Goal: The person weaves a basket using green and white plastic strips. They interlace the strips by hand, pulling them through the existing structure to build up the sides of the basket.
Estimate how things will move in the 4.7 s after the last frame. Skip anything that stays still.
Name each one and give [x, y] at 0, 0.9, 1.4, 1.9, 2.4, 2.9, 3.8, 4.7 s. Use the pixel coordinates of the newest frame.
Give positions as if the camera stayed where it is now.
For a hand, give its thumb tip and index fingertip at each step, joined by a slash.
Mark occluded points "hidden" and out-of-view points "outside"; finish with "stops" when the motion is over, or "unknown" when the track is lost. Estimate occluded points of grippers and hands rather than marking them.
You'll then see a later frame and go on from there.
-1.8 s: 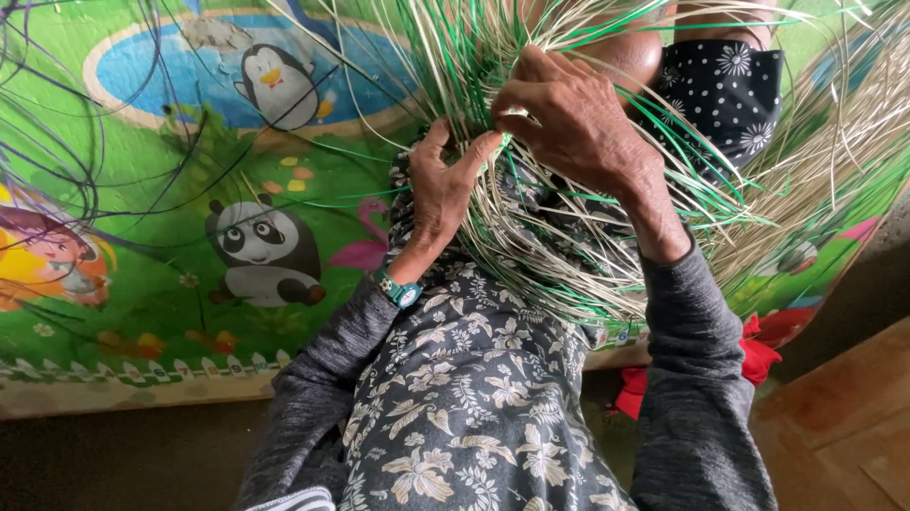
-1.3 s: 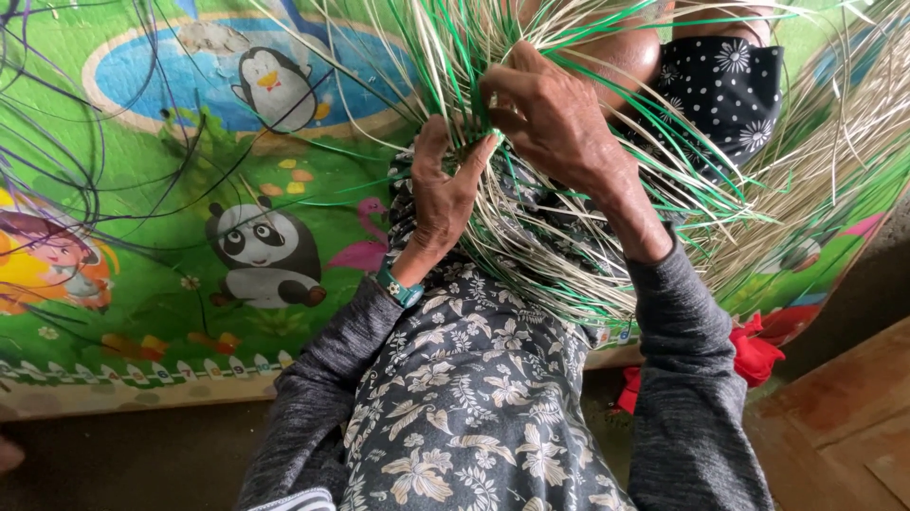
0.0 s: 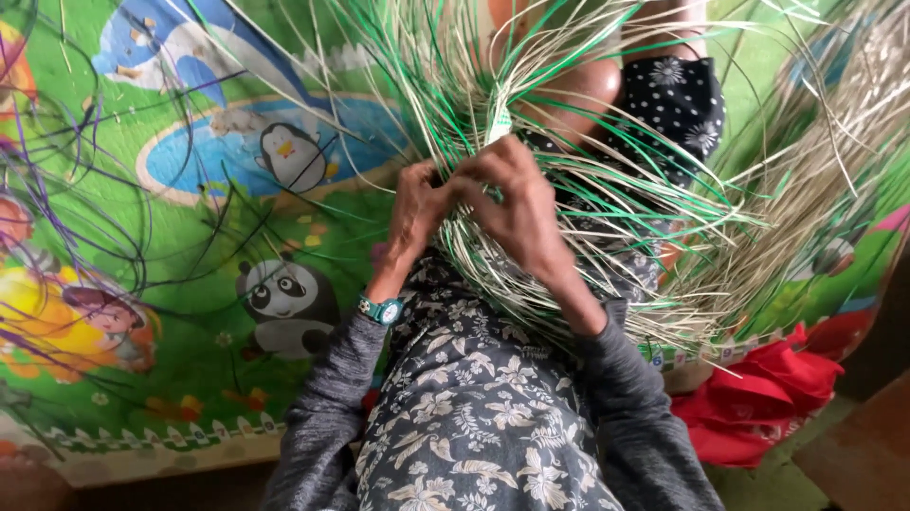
green and white partly woven basket: [492, 139] [492, 146] [451, 137] stops
left hand: [468, 178]/[455, 195] [485, 149]/[471, 150] [360, 183]/[351, 176] [316, 208]/[323, 210] [310, 209]/[319, 211] [314, 209]/[322, 212] [302, 209]/[311, 210] [312, 210]/[319, 209]
right hand: [452, 185]/[456, 176] [537, 128]/[541, 118] outside outside outside outside outside outside

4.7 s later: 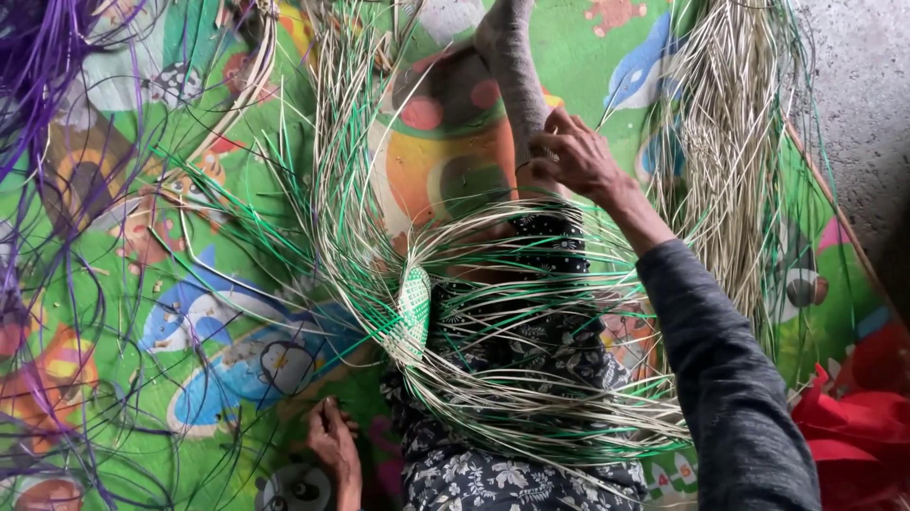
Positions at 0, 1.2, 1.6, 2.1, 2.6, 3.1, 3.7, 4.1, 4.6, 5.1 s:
green and white partly woven basket: [407, 315] [407, 315] [407, 315] [401, 313] [411, 295] [413, 299] [412, 284] [415, 266] stops
left hand: [328, 403]/[335, 400] [344, 411]/[339, 395] [347, 344]/[339, 344] [378, 351]/[379, 361] [391, 349]/[393, 356] [392, 351]/[397, 352] [393, 342]/[398, 344] [393, 331]/[398, 328] stops
right hand: [530, 166]/[531, 147] [519, 177]/[503, 173] [440, 337]/[429, 321] [404, 362]/[423, 383] [415, 350]/[440, 360] [419, 399]/[435, 403] [389, 359]/[376, 353] [402, 334]/[399, 327] [384, 322]/[390, 325] [388, 320]/[395, 329]

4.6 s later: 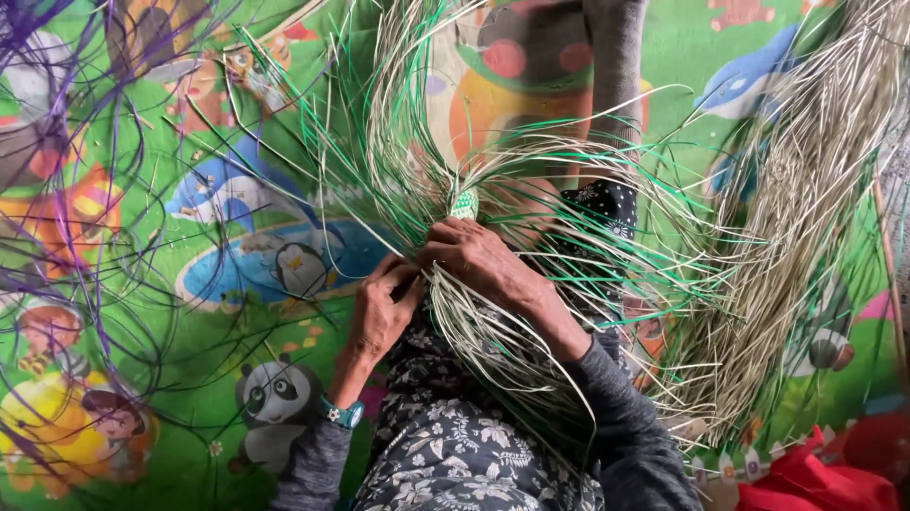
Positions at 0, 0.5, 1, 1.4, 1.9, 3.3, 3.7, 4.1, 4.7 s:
green and white partly woven basket: [461, 216] [462, 217] [458, 217] [459, 216] [460, 221] [467, 220] [465, 215] [469, 226] [467, 238]
left hand: [427, 280]/[425, 278] [424, 278]/[429, 275] [430, 287]/[426, 284] [422, 277]/[422, 273] [421, 276]/[418, 274] [434, 288]/[431, 276] [426, 280]/[423, 279] [434, 279]/[440, 281] [445, 283]/[446, 287]
right hand: [425, 261]/[429, 265] [429, 260]/[432, 272] [424, 261]/[426, 272] [422, 261]/[427, 273] [425, 270]/[416, 267] [429, 271]/[423, 266] [436, 263]/[430, 257] [444, 275]/[447, 274] [460, 270]/[449, 277]

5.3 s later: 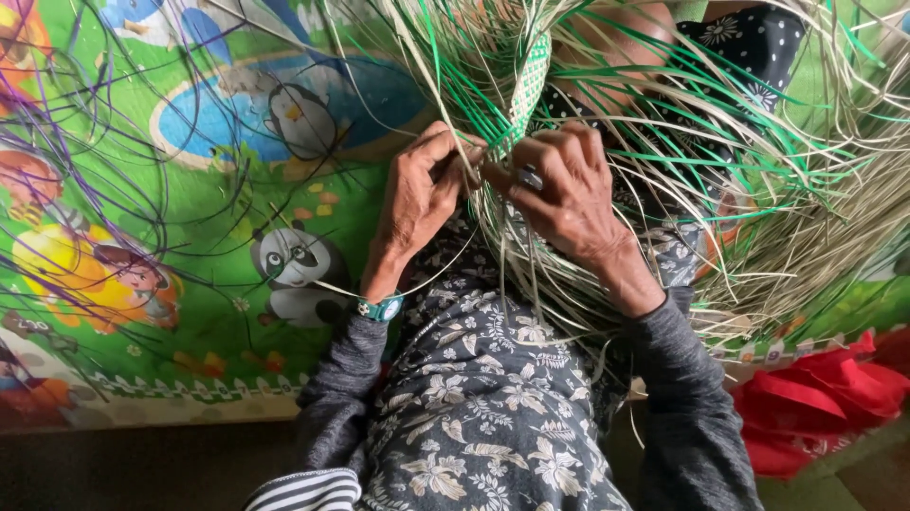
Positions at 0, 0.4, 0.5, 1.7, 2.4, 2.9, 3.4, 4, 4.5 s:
left hand: [479, 153]/[484, 161] [483, 151]/[477, 167] [479, 147]/[479, 168] [484, 146]/[486, 149] [478, 145]/[484, 140] [482, 141]/[483, 146] [479, 142]/[483, 135] [481, 151]/[486, 143] [490, 157]/[493, 144]
right hand: [494, 170]/[504, 177] [503, 177]/[506, 184] [507, 177]/[504, 182] [501, 172]/[493, 176] [498, 146]/[496, 127] [482, 163]/[492, 163] [495, 148]/[488, 146] [481, 143]/[475, 131] [488, 150]/[506, 134]

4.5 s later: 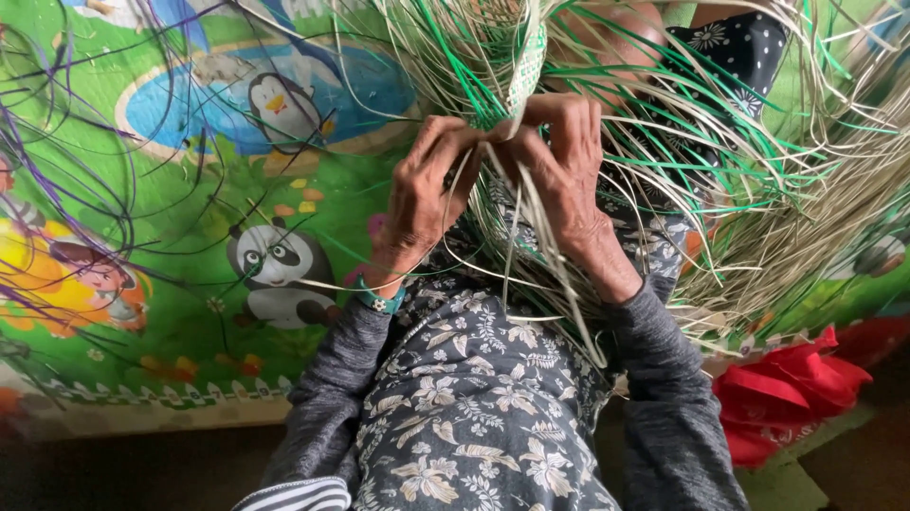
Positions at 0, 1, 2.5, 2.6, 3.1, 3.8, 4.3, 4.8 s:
green and white partly woven basket: [522, 77] [523, 94] [525, 123] [519, 123] [517, 124] [522, 117] [518, 112] [515, 123]
left hand: [483, 148]/[486, 135] [478, 151]/[487, 145] [488, 181]/[486, 183] [488, 173]/[484, 176] [479, 166]/[487, 164] [494, 184]/[499, 156] [491, 172]/[489, 155] [491, 164]/[489, 165]
right hand: [482, 140]/[501, 125] [497, 181]/[480, 159] [496, 169]/[481, 157] [494, 176]/[481, 167] [503, 190]/[496, 180] [500, 157]/[489, 151] [501, 153]/[494, 143] [492, 180]/[492, 182]

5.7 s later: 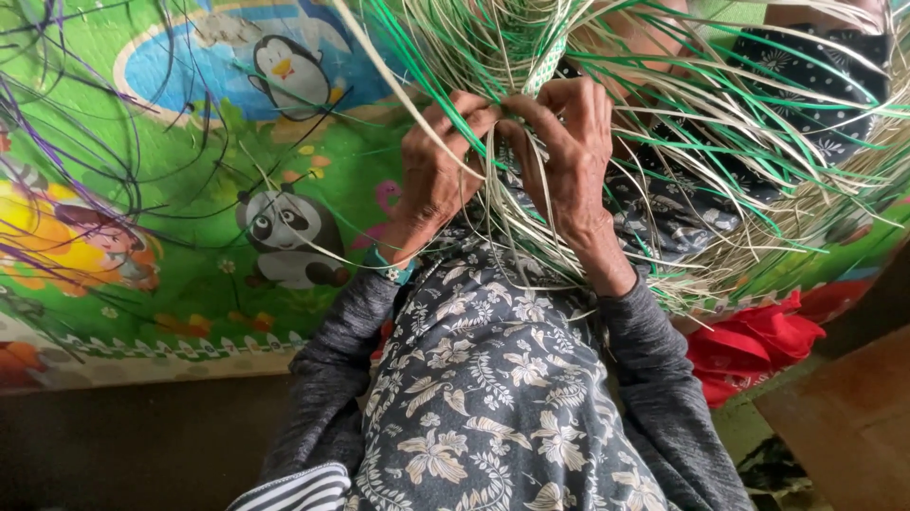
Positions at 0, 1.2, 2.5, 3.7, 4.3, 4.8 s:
green and white partly woven basket: [540, 68] [528, 93] [542, 70] [534, 78] [524, 73] [540, 59]
left hand: [492, 127]/[506, 103] [509, 115]/[502, 130] [527, 100]/[511, 84] outside/[376, 18] [442, 166]/[433, 157] [505, 91]/[499, 95]
right hand: [503, 120]/[509, 97] [529, 85]/[519, 56] [470, 171]/[493, 133] [549, 148]/[536, 178] [534, 141]/[523, 173] [519, 177]/[502, 184]

